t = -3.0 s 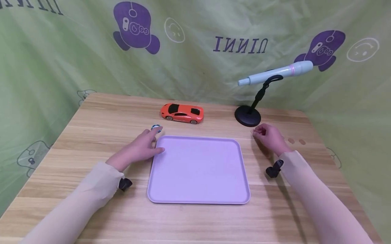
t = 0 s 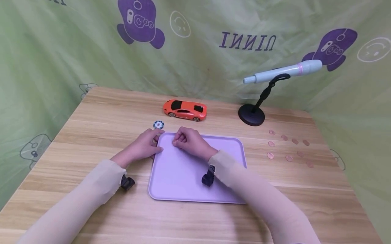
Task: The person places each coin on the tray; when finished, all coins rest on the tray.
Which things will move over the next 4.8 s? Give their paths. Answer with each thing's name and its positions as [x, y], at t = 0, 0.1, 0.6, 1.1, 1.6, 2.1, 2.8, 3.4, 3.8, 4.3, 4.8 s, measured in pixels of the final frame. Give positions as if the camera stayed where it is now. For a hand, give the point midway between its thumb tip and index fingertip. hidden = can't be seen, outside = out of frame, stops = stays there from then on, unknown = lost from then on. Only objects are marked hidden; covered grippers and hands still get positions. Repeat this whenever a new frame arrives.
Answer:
copper coin: [271, 132] [271, 132] [271, 132] [271, 132] [271, 132] [271, 132] [271, 132] [272, 132] [273, 132] [262, 125] [216, 138]
right hand: [174, 143] [173, 142] [173, 144] [174, 144] [212, 134] [259, 129] [271, 130] [273, 132] [272, 133] [258, 128] [216, 137]

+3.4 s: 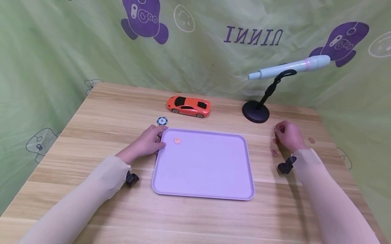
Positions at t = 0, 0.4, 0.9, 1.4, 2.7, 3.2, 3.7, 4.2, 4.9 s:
copper coin: [276, 129] [277, 129] [267, 122] [219, 135] [190, 142] stops
right hand: [277, 129] [277, 130] [263, 125] [219, 134] [190, 143] [194, 142] [227, 138] [267, 139] [276, 142]

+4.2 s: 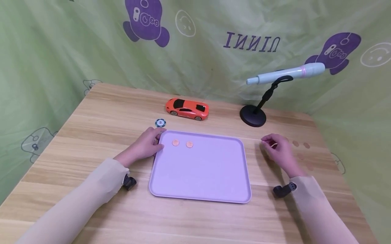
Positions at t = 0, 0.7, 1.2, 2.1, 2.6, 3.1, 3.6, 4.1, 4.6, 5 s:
copper coin: [273, 145] [272, 145] [274, 146] [246, 139] [213, 144] [202, 144] stops
right hand: [264, 142] [272, 145] [273, 146] [244, 139] [212, 144] [200, 144] [201, 145] [200, 145] [206, 143] [235, 143]

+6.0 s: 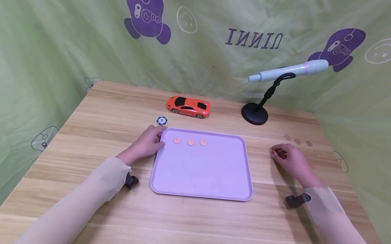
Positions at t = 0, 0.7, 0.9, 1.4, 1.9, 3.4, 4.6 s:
copper coin: [273, 154] [275, 154] [276, 153] [272, 151] [254, 145] [215, 144] [215, 144]
right hand: [274, 152] [275, 153] [275, 153] [272, 152] [254, 144] [216, 144] [240, 139]

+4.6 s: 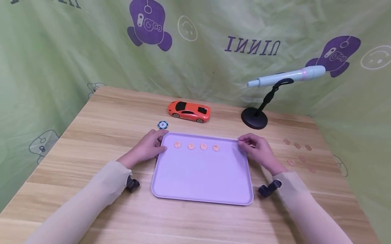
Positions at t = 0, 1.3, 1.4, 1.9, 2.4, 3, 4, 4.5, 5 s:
copper coin: [287, 142] [287, 141] [286, 141] [288, 142] [285, 141] [256, 141] [232, 148] stops
right hand: [240, 143] [287, 140] [287, 140] [287, 141] [285, 140] [255, 141] [231, 149] stops

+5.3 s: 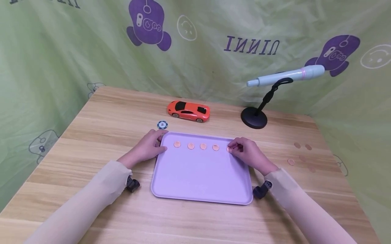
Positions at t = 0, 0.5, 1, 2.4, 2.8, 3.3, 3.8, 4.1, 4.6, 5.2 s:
copper coin: [291, 161] [291, 161] hidden [291, 161] [292, 162] [285, 160] [255, 149] [228, 147] [191, 155] [175, 161]
right hand: [230, 150] [238, 146] [276, 153] [291, 162] [291, 162] [284, 160] [255, 149] [227, 148] [190, 157] [174, 163]

